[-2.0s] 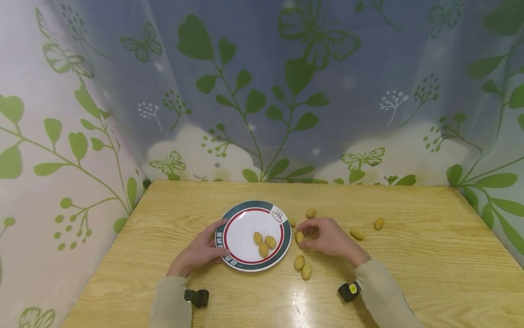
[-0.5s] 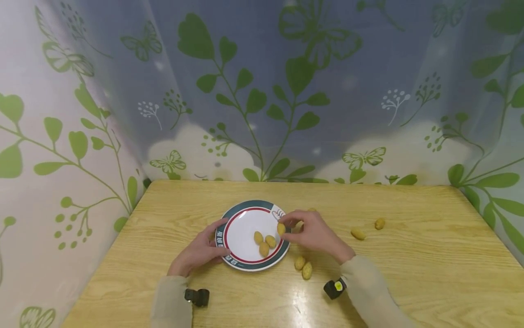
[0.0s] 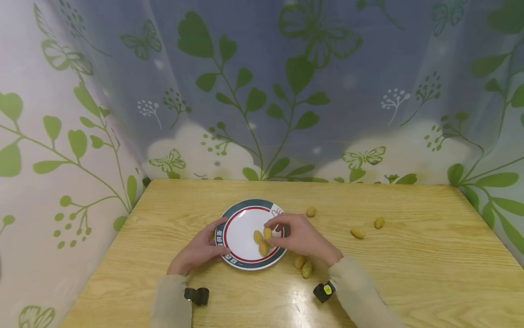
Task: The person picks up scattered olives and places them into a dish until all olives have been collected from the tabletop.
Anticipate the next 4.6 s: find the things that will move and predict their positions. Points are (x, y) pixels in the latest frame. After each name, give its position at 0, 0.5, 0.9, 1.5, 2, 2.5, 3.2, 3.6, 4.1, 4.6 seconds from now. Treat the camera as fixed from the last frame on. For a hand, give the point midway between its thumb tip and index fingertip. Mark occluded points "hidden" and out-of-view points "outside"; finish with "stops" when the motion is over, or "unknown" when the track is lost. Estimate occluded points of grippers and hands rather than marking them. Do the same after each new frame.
yellow olive: (268, 233) (259, 238) (255, 239) (253, 242) (252, 243) (240, 229) stops
right hand: (267, 231) (259, 236) (255, 238) (253, 240) (253, 241) (254, 242) (259, 236) (270, 229) (286, 222) (293, 218)

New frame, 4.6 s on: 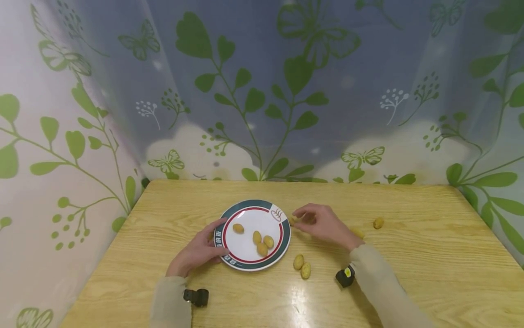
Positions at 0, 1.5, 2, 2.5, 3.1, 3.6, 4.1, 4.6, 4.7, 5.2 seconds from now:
small yellow olive: (292, 221) (293, 222) (294, 223) (294, 223) (296, 223) (296, 221) (288, 224) (275, 230) (273, 230) (260, 235)
right hand: (292, 218) (293, 220) (295, 222) (294, 223) (295, 223) (295, 220) (287, 223) (275, 228) (272, 229) (262, 233)

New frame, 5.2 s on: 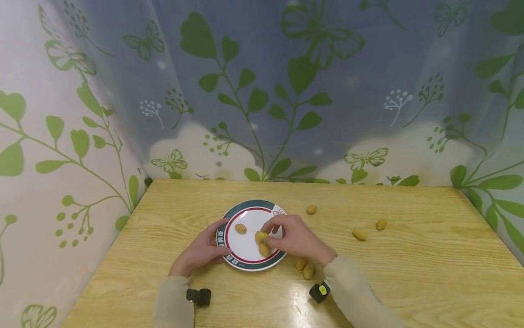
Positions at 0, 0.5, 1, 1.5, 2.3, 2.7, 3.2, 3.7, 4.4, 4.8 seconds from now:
small yellow olive: (263, 235) (253, 240) (250, 244) (247, 248) stops
right hand: (265, 233) (255, 238) (253, 242) (250, 244) (253, 241) (259, 238) (270, 237) (289, 238) (304, 246) (310, 255)

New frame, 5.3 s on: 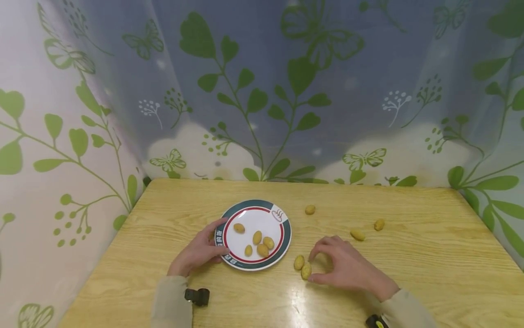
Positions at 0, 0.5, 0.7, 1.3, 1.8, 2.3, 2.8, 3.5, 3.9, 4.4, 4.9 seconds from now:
yellow olive: (306, 271) (306, 270) (306, 269) (310, 266) (310, 260) (311, 254) (310, 239) (296, 232) (286, 231) (277, 228) (269, 226)
right hand: (307, 266) (304, 267) (304, 267) (307, 263) (308, 258) (309, 250) (307, 237) (294, 231) (284, 228) (276, 227) (267, 225)

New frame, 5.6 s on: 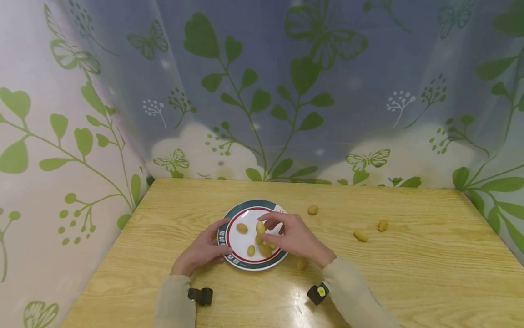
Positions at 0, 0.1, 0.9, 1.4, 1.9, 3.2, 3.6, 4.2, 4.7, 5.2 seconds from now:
yellow olive: (260, 228) (258, 229) (250, 232) (249, 237) stops
right hand: (260, 227) (258, 228) (250, 231) (249, 234) (252, 232) (281, 232) (290, 235) (299, 246) (303, 254) (300, 258)

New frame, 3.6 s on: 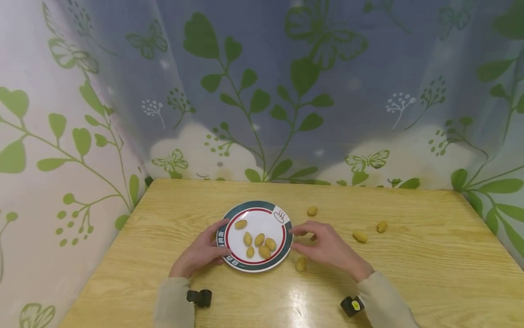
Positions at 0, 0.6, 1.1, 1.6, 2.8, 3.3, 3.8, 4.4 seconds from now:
yellow olive: (300, 264) (300, 264) (300, 264) (301, 264) (302, 267) (303, 263) (305, 256) (306, 244)
right hand: (289, 236) (298, 248) (303, 255) (300, 259) (299, 265) (300, 260) (303, 253) (303, 241)

